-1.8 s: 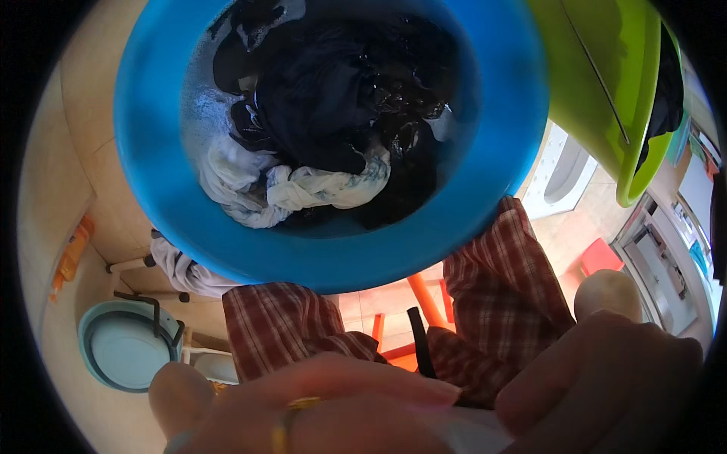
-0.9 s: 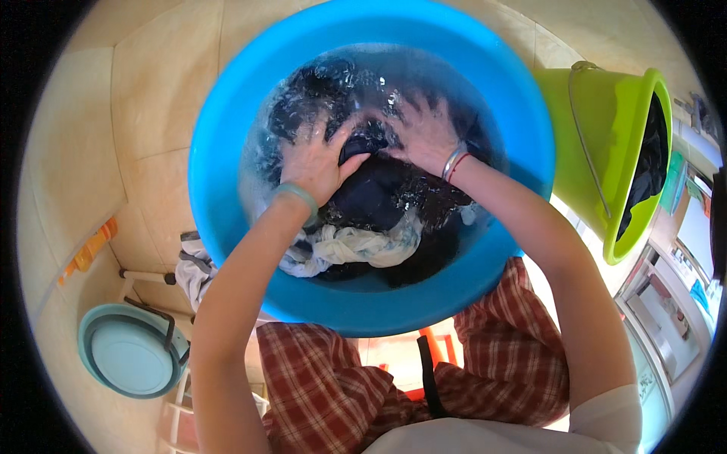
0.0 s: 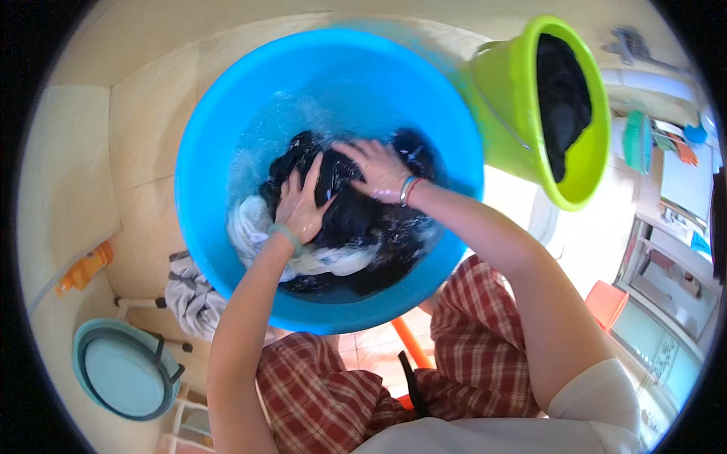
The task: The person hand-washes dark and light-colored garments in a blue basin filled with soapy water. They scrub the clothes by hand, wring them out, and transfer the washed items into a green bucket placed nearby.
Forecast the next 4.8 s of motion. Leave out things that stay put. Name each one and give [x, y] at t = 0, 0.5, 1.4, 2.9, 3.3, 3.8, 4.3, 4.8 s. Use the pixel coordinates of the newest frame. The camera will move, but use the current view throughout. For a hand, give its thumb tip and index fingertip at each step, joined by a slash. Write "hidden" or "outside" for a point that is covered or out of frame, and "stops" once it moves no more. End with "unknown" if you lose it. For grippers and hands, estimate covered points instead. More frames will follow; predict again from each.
black garment: [335, 193] [326, 200] [318, 196] [311, 186] [308, 191] [306, 170] [329, 142] [328, 147]
long dark garment: [403, 233] [392, 200] [390, 221] [372, 236] [376, 243] stops
left hand: [327, 196]/[316, 153] [350, 258]/[343, 208] [349, 231]/[341, 198] [272, 191]/[275, 165] [260, 216]/[279, 188] [231, 192]/[228, 149] [230, 185]/[215, 162] [240, 193]/[229, 169]
right hand: [351, 182]/[336, 145] [370, 237]/[355, 197] [374, 207]/[367, 191] [390, 309]/[382, 313] [365, 220]/[356, 195] [388, 171]/[372, 159] [413, 130]/[410, 123] [398, 135]/[404, 121]

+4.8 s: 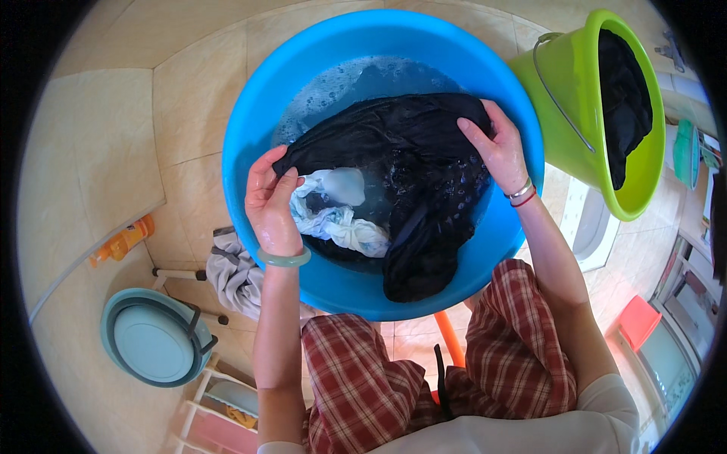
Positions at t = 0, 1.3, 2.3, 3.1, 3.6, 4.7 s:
black garment: [386, 131] [377, 130] [371, 154] [370, 161] [385, 174] [379, 165]
left hand: [292, 172]/[281, 148] [359, 166]/[358, 111] [350, 159]/[362, 137] [345, 152]/[332, 134] [354, 141]/[388, 135] [342, 146]/[346, 134]
right hand: [459, 123]/[465, 108] [414, 121]/[395, 92] [320, 255]/[312, 232] [395, 150]/[398, 122] [332, 283]/[342, 260] [404, 137]/[406, 120]

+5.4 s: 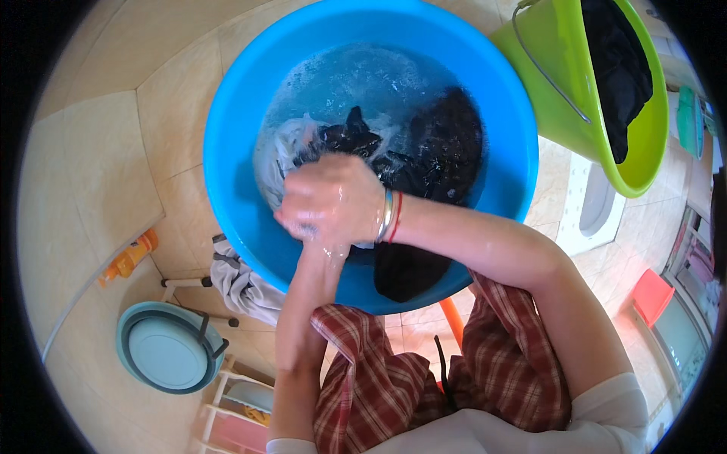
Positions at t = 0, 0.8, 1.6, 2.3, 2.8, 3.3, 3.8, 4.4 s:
black garment: [346, 145] [313, 118] [352, 135] [357, 123] [346, 124] [347, 120] [351, 125] [352, 124]
left hand: [309, 152]/[335, 135] [215, 117]/[253, 80] [335, 110]/[373, 116] [318, 132]/[344, 121] [325, 115]/[364, 110] [319, 134]/[345, 118] [325, 132]/[349, 125] [333, 112]/[375, 113]
right hand: [292, 222]/[306, 216] [406, 92]/[394, 92] [320, 258]/[323, 242] [402, 93]/[414, 87] [332, 199]/[338, 179] [314, 195]/[326, 189] [405, 132]/[408, 118] [295, 236]/[313, 224]

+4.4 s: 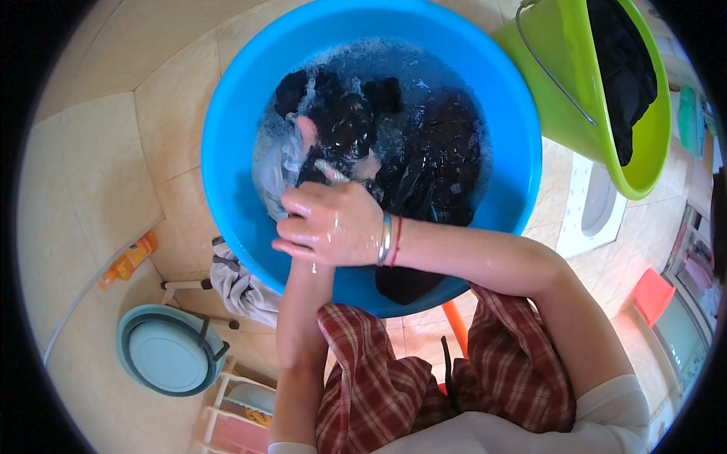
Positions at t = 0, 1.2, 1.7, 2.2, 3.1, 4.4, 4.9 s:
black garment: [341, 127] [349, 141] [359, 138] [354, 119] [361, 131] [365, 137] [364, 115]
left hand: [320, 114]/[365, 115] [327, 116]/[371, 119] [328, 128]/[354, 116] [325, 125]/[352, 119] [333, 125]/[354, 117] [338, 135]/[368, 122] [333, 125]/[360, 121]
right hand: [286, 247]/[304, 233] [302, 267]/[316, 255] [371, 115]/[377, 114] [396, 102]/[405, 103] [390, 103]/[395, 107] [365, 120]/[371, 121] [410, 115]/[419, 111]

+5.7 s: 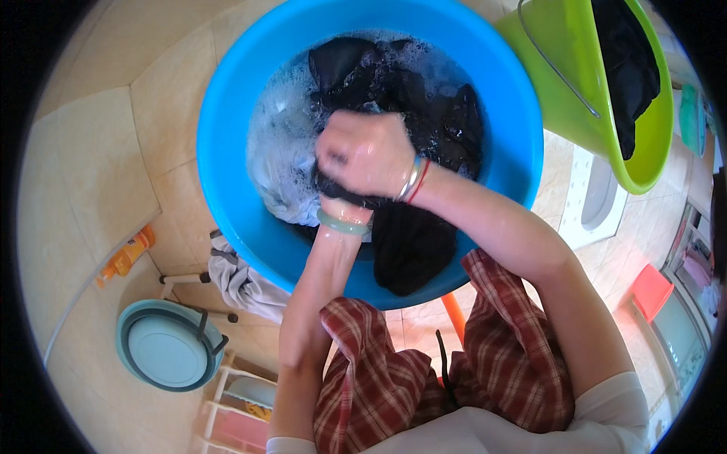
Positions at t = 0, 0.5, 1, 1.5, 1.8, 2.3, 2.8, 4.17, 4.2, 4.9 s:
black garment: [361, 108] [398, 158] [353, 107] [345, 113] [320, 143] [354, 119] [351, 137] [355, 135] [355, 134] [342, 114]
left hand: [330, 150]/[351, 130] [440, 246]/[422, 228] [283, 120]/[260, 95] [318, 117]/[324, 102] [295, 106]/[328, 91] [331, 134]/[355, 118] [319, 131]/[338, 120] [317, 128]/[338, 115] [322, 126]/[342, 115] [318, 139]/[345, 124]
right hand: [327, 155]/[333, 153] [387, 99]/[382, 70] [420, 98]/[439, 49] [372, 97]/[380, 64] [326, 238]/[315, 224] [310, 158]/[323, 156] [388, 120]/[388, 98] [399, 108]/[396, 89] [402, 106]/[399, 88] [305, 179]/[319, 180]

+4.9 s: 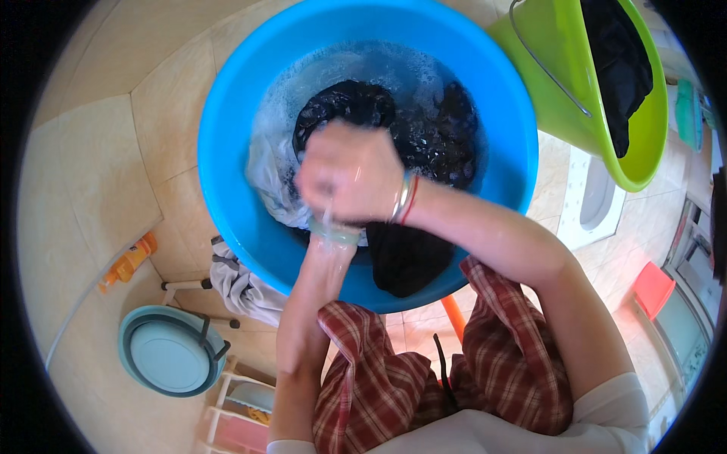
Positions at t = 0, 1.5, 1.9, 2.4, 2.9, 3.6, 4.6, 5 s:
black garment: [344, 119] [360, 98] [329, 152] [315, 141] [337, 109] [343, 206] [387, 159] [380, 173]
left hand: [321, 144]/[347, 129] [355, 154]/[347, 114] [292, 138]/[333, 125] [304, 159]/[331, 132] [317, 160]/[287, 134] [293, 177]/[331, 151] [337, 165]/[355, 144] [321, 173]/[350, 144]
right hand: [309, 181]/[323, 182] [386, 111]/[390, 95] [315, 257]/[328, 241] [294, 183]/[305, 179] [396, 121]/[391, 95] [377, 316]/[384, 303] [398, 127]/[401, 99] [418, 119]/[402, 113]

